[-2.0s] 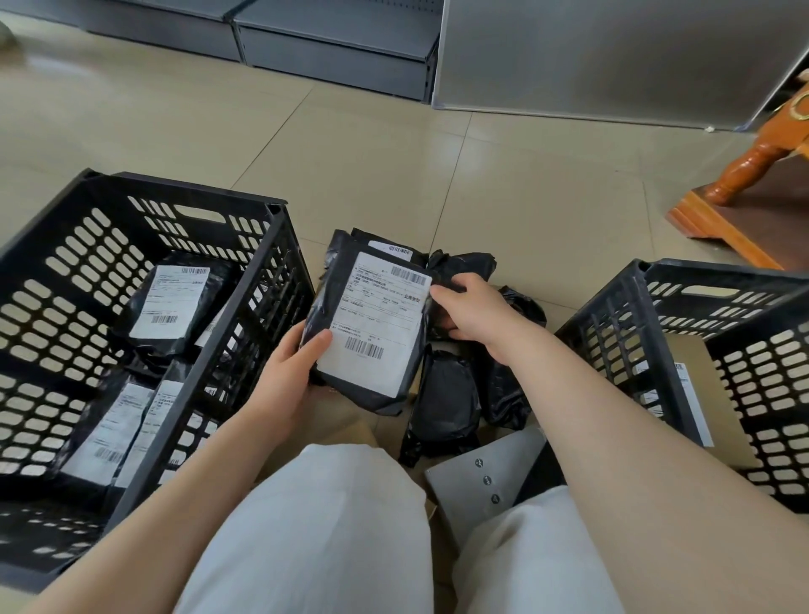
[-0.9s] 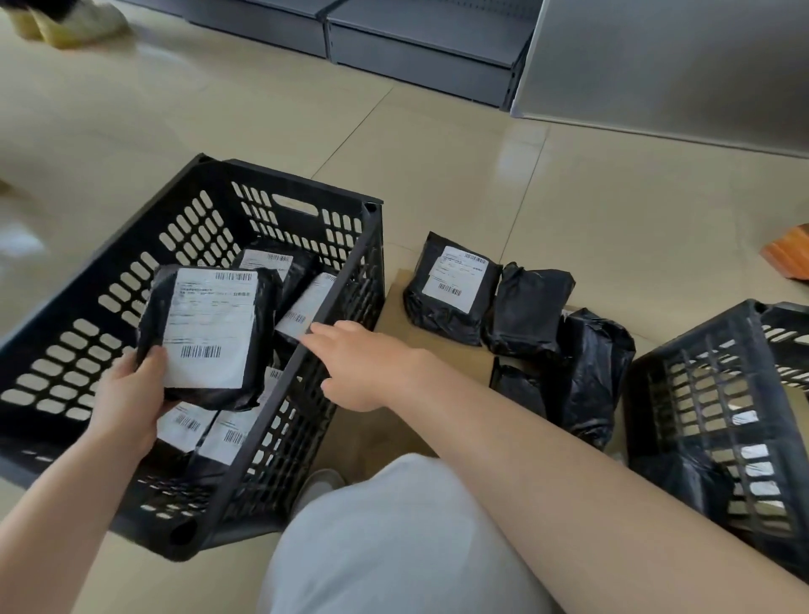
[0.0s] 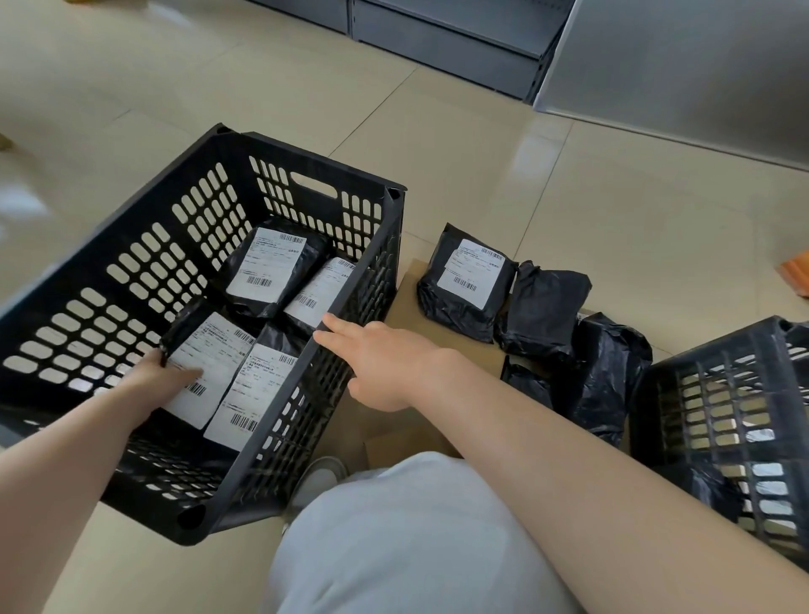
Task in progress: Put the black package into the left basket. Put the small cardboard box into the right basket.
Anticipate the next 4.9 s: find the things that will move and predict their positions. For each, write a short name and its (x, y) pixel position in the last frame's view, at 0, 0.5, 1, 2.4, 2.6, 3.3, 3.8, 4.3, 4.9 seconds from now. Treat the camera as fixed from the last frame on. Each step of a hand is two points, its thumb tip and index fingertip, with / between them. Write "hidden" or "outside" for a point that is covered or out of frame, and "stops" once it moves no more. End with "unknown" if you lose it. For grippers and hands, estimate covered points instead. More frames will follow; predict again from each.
flat black package with white label: (205, 367) (204, 373) hidden (278, 388) (278, 388) (278, 388) (278, 388) (278, 388) hidden
small cardboard box with large white label: hidden hidden (480, 570) (454, 559) (462, 539) (690, 463) outside outside outside
left hand: (198, 379)/(179, 367) (222, 345)/(186, 320) (420, 261)/(403, 218) (570, 363)/(549, 327) (569, 373)/(550, 333) (577, 448)/(573, 354) (727, 368)/(645, 339) (682, 346)/(662, 372) outside
right hand: (362, 369)/(313, 325) (404, 369)/(384, 318) (539, 374)/(535, 318) (469, 531)/(439, 481) (488, 522)/(456, 464) (599, 446)/(602, 360) outside/(790, 339) (724, 360)/(704, 354) outside

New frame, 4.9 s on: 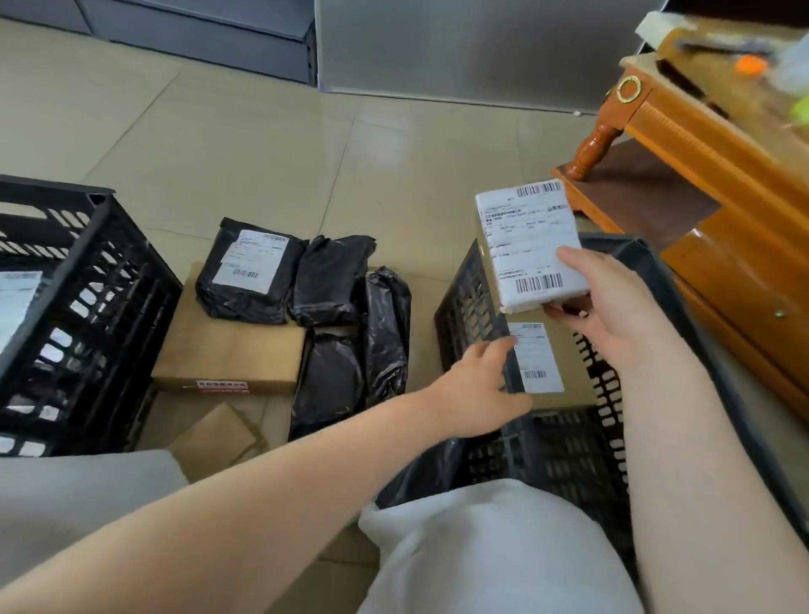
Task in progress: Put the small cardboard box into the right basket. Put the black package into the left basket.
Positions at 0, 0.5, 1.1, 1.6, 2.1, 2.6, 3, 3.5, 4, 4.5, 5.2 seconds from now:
small cardboard box with large white label: (528, 247) (598, 384) (549, 464) hidden hidden hidden hidden hidden hidden hidden hidden
boxy black package with white label: (423, 473) (423, 473) (423, 473) (423, 473) (423, 473) (423, 473) (429, 458) (424, 422) (397, 408) (369, 358) (160, 317)
left hand: (539, 399)/(516, 331) (551, 425)/(528, 366) (537, 410)/(529, 363) (534, 410)/(526, 366) (515, 415)/(517, 364) (365, 397)/(357, 360) (383, 455)/(380, 434) (428, 460)/(401, 414) (391, 409)/(372, 369) (345, 348)/(359, 355) (138, 352)/(150, 332)
right hand: (557, 254)/(556, 249) (630, 402)/(619, 397) (536, 462)/(533, 466) unknown

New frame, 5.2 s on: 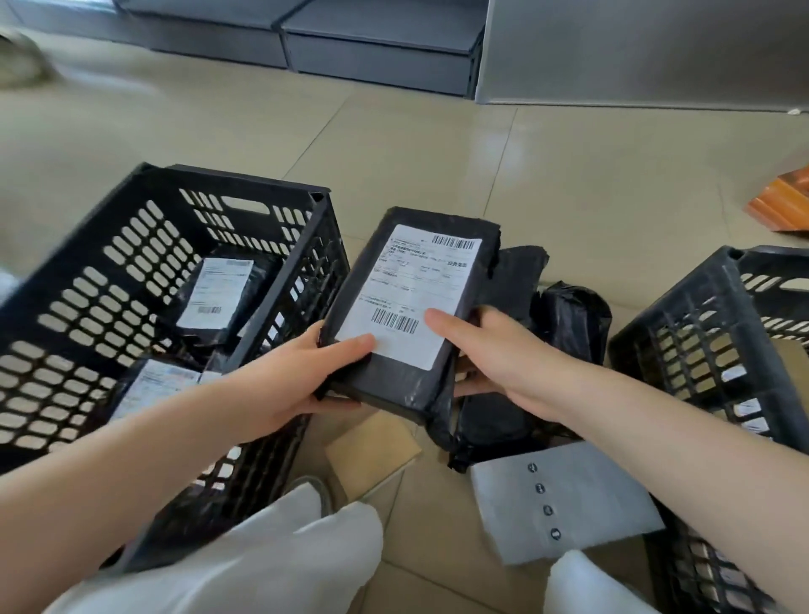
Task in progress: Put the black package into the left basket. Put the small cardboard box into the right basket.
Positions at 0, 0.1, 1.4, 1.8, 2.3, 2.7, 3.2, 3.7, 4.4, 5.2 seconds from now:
boxy black package with white label: (411, 310) (371, 293) (210, 277) (246, 284) (256, 284) stops
small brown cardboard box with wraparound label: (373, 453) (373, 453) (373, 453) (373, 453) (373, 453) (373, 453) (373, 453) (373, 453) (387, 447) (443, 430)
left hand: (376, 344)/(371, 325) (330, 332)/(331, 311) (192, 303)/(194, 311) (226, 304)/(222, 307) (262, 323)/(237, 321) (260, 322)/(204, 302) (270, 228)/(249, 219) (431, 308)/(419, 271) (391, 470)/(364, 411) (450, 433)/(407, 403)
right hand: (425, 311)/(424, 309) (392, 306)/(391, 306) (201, 381)/(251, 311) (203, 380)/(249, 310) (204, 380)/(252, 312) (205, 380)/(248, 308) (344, 338)/(368, 283) (571, 371)/(585, 322) (626, 418)/(631, 379) (620, 403)/(627, 366)

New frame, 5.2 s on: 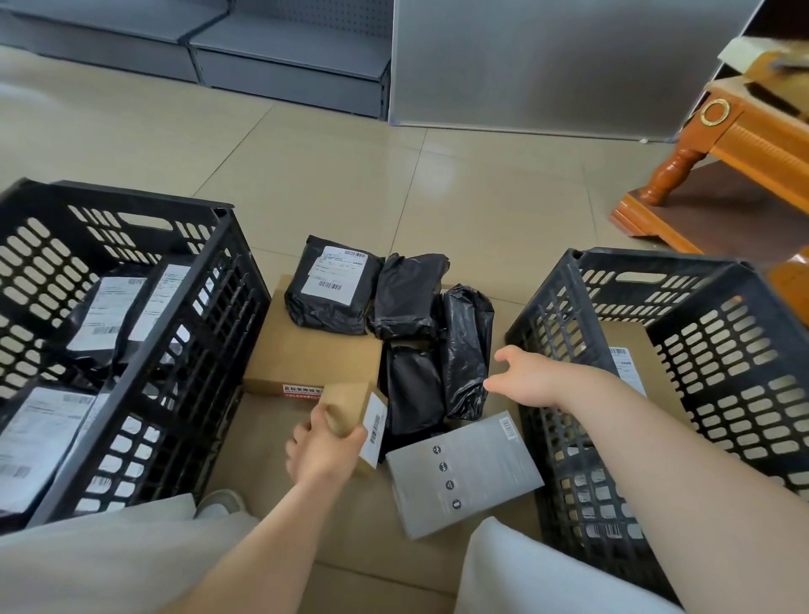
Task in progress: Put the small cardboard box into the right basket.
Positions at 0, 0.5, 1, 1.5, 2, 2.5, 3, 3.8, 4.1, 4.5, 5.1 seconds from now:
small brown cardboard box with wraparound label: (353, 424) (394, 378) (424, 355) (461, 348) (588, 322) (712, 386) (685, 489) (650, 488) (649, 486) (647, 486) (656, 484)
left hand: (359, 426)/(320, 403) (365, 381)/(378, 382) (396, 376)/(428, 362) (430, 343)/(424, 336) (598, 409)/(564, 369) (671, 450)/(633, 387) (652, 450)/(634, 388) (651, 451)/(635, 391) (649, 452)/(632, 393) (651, 452)/(633, 391) (609, 458)/(592, 398)
right hand: (488, 379)/(499, 350) (467, 365)/(481, 351) (449, 335)/(437, 361) (481, 316)/(466, 341) (636, 333)/(613, 324) (752, 411)/(740, 396) (715, 482)/(713, 504) (676, 520)/(681, 521) (659, 512)/(679, 505) (652, 512)/(667, 491) (642, 487)/(689, 465)

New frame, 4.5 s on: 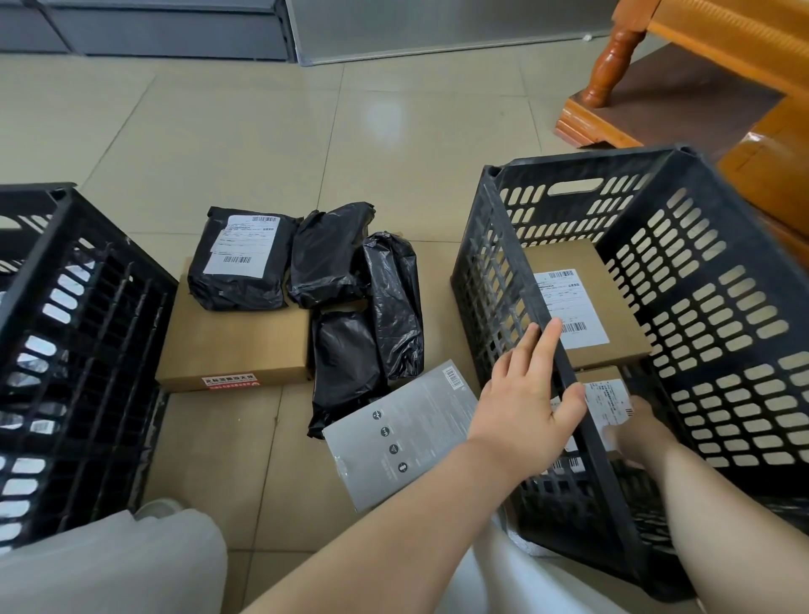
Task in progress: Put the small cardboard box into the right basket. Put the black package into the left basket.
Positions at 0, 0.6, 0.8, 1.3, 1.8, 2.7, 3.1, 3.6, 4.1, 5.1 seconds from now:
long glossy black package: (394, 308) (394, 308) (394, 308) (394, 308) (394, 308) (394, 302) (384, 305) (361, 305) (345, 328) (212, 192)
left hand: (579, 380)/(557, 316) (534, 395)/(514, 331) (466, 387)/(442, 338) (409, 391)/(388, 353) (337, 386)/(316, 363) (314, 444)/(314, 425) (320, 407)/(317, 385) (352, 331)/(346, 332) (345, 363)/(344, 356) (140, 238)/(169, 236)
right hand: (610, 434)/(625, 409) (595, 412)/(642, 380) (599, 413)/(614, 426) (578, 453)/(572, 473) (558, 250)/(593, 224) (405, 339)/(412, 348) (411, 322)/(412, 328) (375, 332)/(370, 333) (390, 347)/(379, 319) (219, 248)/(247, 242)

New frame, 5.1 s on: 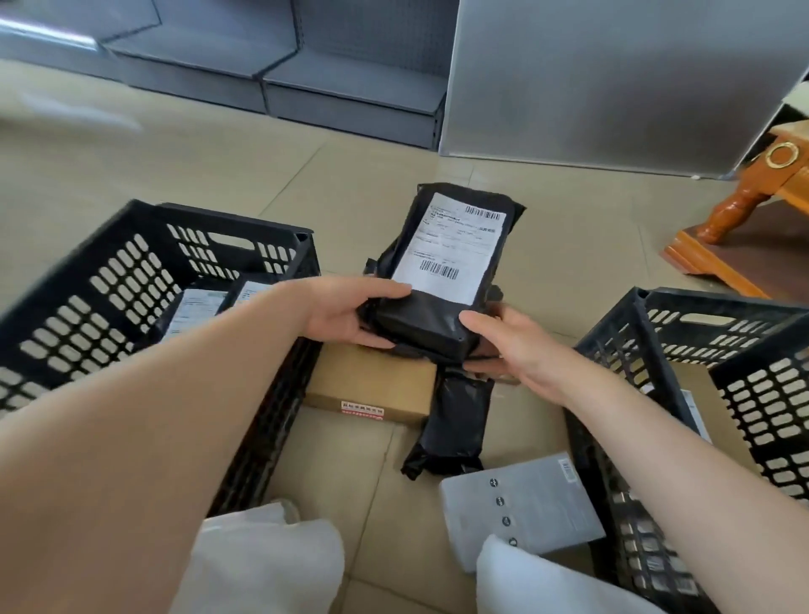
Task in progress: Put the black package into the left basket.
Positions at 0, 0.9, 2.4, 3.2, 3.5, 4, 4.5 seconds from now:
long glossy black package: (445, 270) (164, 326) (124, 420) hidden hidden (149, 386) (149, 386)
left hand: (408, 296)/(412, 296) (106, 365)/(123, 369) (139, 465)/(101, 416) (274, 316)/(267, 277) (353, 343)/(359, 312) (374, 421)/(386, 399) (355, 432)/(371, 409)
right hand: (456, 316)/(460, 312) (240, 427)/(205, 378) (249, 442)/(198, 376) (439, 348)/(425, 293) (505, 390)/(500, 350) (521, 512)/(494, 444) (470, 463)/(468, 426)

